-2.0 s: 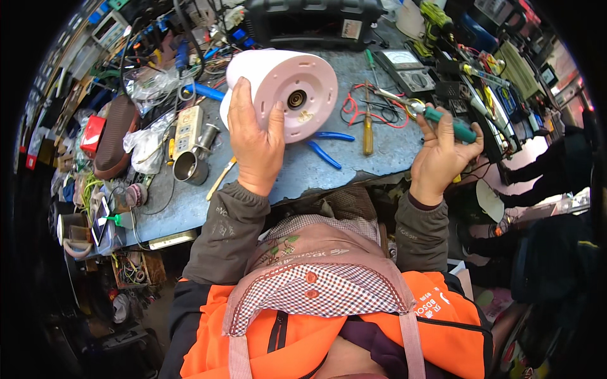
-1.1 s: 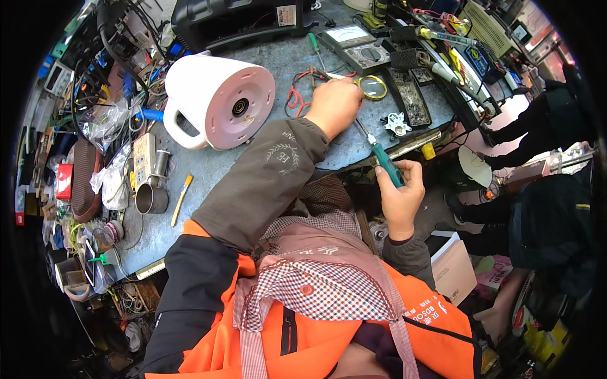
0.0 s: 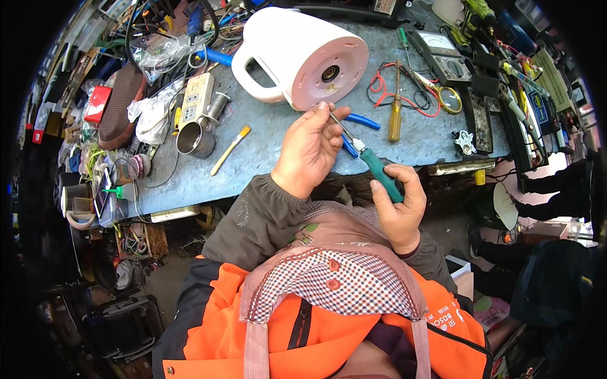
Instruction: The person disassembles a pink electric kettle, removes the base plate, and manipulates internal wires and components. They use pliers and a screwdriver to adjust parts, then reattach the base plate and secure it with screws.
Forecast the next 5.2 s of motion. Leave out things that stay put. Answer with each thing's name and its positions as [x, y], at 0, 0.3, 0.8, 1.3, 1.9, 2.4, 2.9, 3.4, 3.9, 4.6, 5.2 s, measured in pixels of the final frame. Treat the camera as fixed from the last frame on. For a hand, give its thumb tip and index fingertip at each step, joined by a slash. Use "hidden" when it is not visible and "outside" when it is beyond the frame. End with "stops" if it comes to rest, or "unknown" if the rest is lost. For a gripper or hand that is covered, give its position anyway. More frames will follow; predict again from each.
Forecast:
green-handled screwdriver: [371, 161] [366, 153] [362, 135] [367, 130] [366, 130] [362, 131] [365, 128] [363, 130] [366, 128] [366, 130] [360, 128]
left hand: [318, 103]/[326, 108] [316, 101]/[326, 99] [326, 97]/[332, 86] [315, 91]/[276, 37] [314, 93]/[280, 41] [313, 92]/[281, 41] [315, 97]/[280, 43] stops
right hand: [376, 182]/[388, 169] [374, 171]/[377, 158] [365, 155]/[375, 143] [369, 154]/[380, 137] [371, 155]/[385, 133] [385, 148]/[386, 130] [386, 150]/[396, 130] [380, 155]/[389, 133] [376, 152]/[392, 133] [398, 142]/[384, 135] [377, 152]/[384, 132]

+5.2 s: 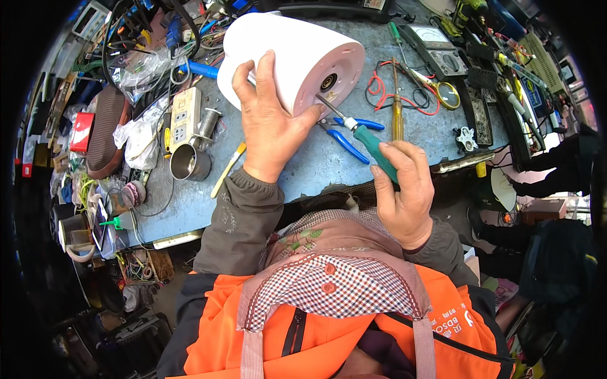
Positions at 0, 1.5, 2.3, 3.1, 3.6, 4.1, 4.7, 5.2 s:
green-handled screwdriver: [365, 136] [449, 104] [383, 152] [374, 138] [381, 131] [374, 126] stops
left hand: [315, 108]/[273, 51] [385, 99]/[383, 94] [327, 93]/[335, 94] [335, 94]/[345, 87] [305, 79]/[282, 16] [295, 92]/[296, 29] [293, 93]/[296, 28] [290, 94]/[293, 28]
right hand: [384, 160]/[390, 139] [431, 123]/[431, 103] [398, 162]/[391, 146] [377, 156]/[384, 136] [396, 144]/[400, 121] [403, 141]/[400, 127] [402, 140]/[404, 124] [394, 141]/[393, 131]

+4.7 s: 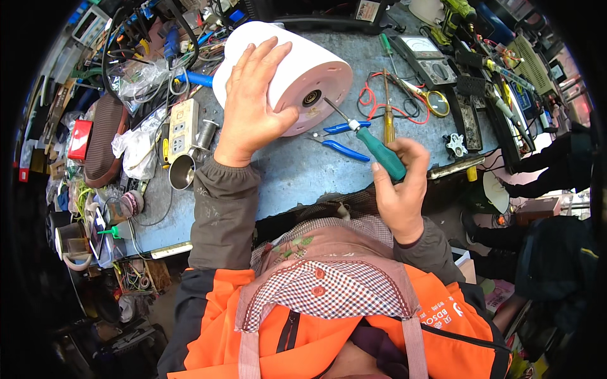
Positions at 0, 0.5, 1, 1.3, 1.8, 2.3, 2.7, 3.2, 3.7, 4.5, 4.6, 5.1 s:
pink electric kettle: [287, 78] [287, 77] [286, 77] [284, 78] [284, 78] [284, 76] [286, 77] [286, 76] [275, 82] stops
green-handled screwdriver: [368, 138] [366, 136] [365, 133] [366, 134] [362, 131] [385, 121] [323, 44] stops
red and black multimeter probes: [392, 99] [392, 99] [392, 99] [392, 99] [392, 99] [392, 99] [398, 85] [393, 77] [354, 112] [378, 137] [389, 101] [371, 90]
left hand: [290, 107]/[293, 44] [287, 108]/[290, 44] [286, 107]/[289, 44] [285, 108]/[288, 45] [283, 107]/[286, 45] [290, 104]/[282, 46] [247, 75]/[246, 58] [237, 75]/[241, 71] [323, 129]/[321, 119] [342, 153]/[351, 132] [271, 107]/[254, 85] [224, 98]/[208, 88]
right hand: [395, 150]/[396, 135] [387, 151]/[385, 142] [399, 142]/[392, 131] [397, 142]/[384, 137] [387, 148]/[381, 139] [415, 129]/[395, 124] [405, 94]/[409, 82] [399, 78]/[402, 74] [341, 137]/[334, 129] [381, 111]/[354, 121] [392, 80]/[365, 90] [364, 79]/[356, 74]

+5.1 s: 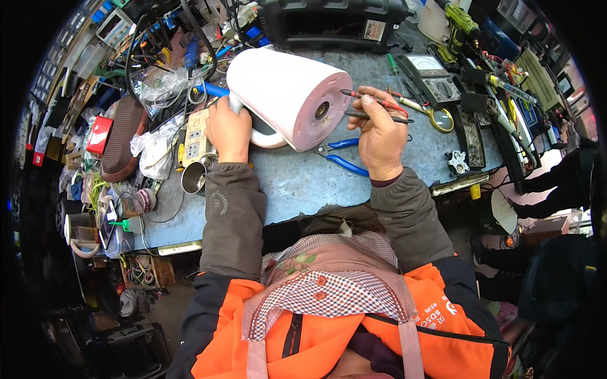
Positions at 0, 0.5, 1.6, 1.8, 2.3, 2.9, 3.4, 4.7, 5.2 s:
pink electric kettle: [288, 97] [288, 97] [274, 103] [268, 103] [267, 100] [260, 98] [266, 97] [261, 78] [301, 78]
red and black multimeter probes: [375, 107] [364, 111] [356, 111] [353, 111] [354, 111] [354, 110] [355, 110] [430, 128] [430, 128]
round white kettle power base: hidden hidden hidden hidden hidden hidden [521, 330] [525, 286] [490, 236]
left hand: [239, 110]/[224, 99] [242, 108]/[224, 103] [242, 106]/[217, 103] [234, 108]/[216, 100] [236, 108]/[211, 108] [228, 110]/[211, 100] [236, 110]/[210, 110] [209, 93]/[199, 80] [200, 94]/[186, 62]
right hand: [367, 96]/[360, 91] [353, 98]/[346, 97] [344, 100]/[342, 102] [340, 101]/[338, 102] [337, 100]/[337, 101] [333, 99]/[332, 101] [337, 98]/[336, 101] [501, 298]/[501, 290] [443, 240]/[450, 223]

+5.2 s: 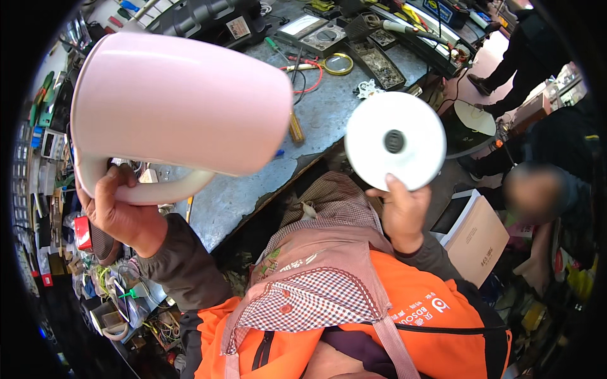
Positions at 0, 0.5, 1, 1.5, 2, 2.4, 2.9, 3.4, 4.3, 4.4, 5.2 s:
pink electric kettle: [180, 112] [305, 94] [313, 91] [336, 97] [323, 96] [306, 104] [296, 99] [298, 102] [300, 102] [300, 103] [287, 88]
round white kettle power base: [395, 142] [333, 171] hidden hidden hidden hidden hidden hidden hidden hidden hidden
white power plug with black cord: hidden [492, 147] [492, 147] [464, 153] [447, 157] [443, 181] [399, 132] [399, 139] [395, 129] [393, 127] [388, 125]
left hand: [111, 171]/[95, 155] [238, 120]/[208, 75] [315, 150]/[263, 80] [322, 113]/[371, 62] [343, 21]/[317, 10] [328, 36]/[324, 24] [353, 16]/[343, 4] [352, 13]/[339, 6] [358, 20]/[347, 4] [359, 21]/[348, 5] outside
right hand: [393, 174]/[393, 154] [322, 176]/[318, 164] [363, 146]/[385, 128] [462, 138]/[453, 133] [450, 165]/[441, 154] [441, 185]/[438, 180] [394, 140]/[396, 131] [400, 144]/[385, 127] [381, 138]/[394, 123] [379, 136]/[393, 122] [375, 153]/[385, 141]

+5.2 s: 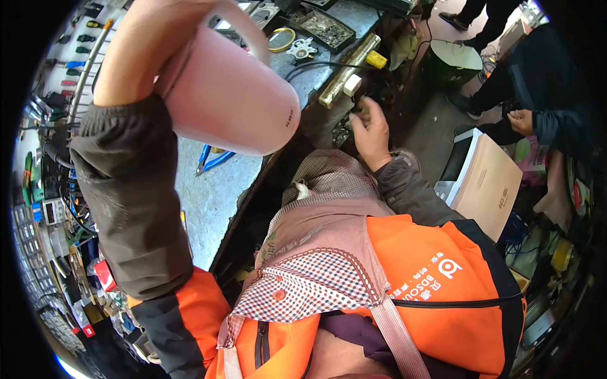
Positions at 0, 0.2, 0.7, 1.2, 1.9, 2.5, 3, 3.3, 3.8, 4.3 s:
pink electric kettle: [230, 87] [219, 89] [220, 90] [155, 133] [179, 144] [168, 127] stops
round white kettle power base: hidden hidden hidden [257, 126] [257, 126] [257, 126] [260, 127] [283, 116] stops
white power plug with black cord: [353, 84] [353, 84] [353, 84] [347, 86] [355, 85] [353, 85] [358, 84] [354, 83] [359, 82] [323, 87]
left hand: outside [174, 15]/[167, 12] [190, 14]/outside [96, 122]/[102, 97] [134, 124]/[128, 117] [227, 152]/[202, 126] [219, 124]/[226, 119] [241, 119]/[251, 113] stops
right hand: [350, 117]/[358, 102] [355, 163]/[357, 155] [390, 127]/[392, 126] [339, 99]/[348, 86] [348, 96]/[354, 84] [348, 96]/[356, 85] [351, 96]/[360, 87] [351, 95]/[360, 86] [354, 94]/[363, 86] [336, 139]/[325, 123]

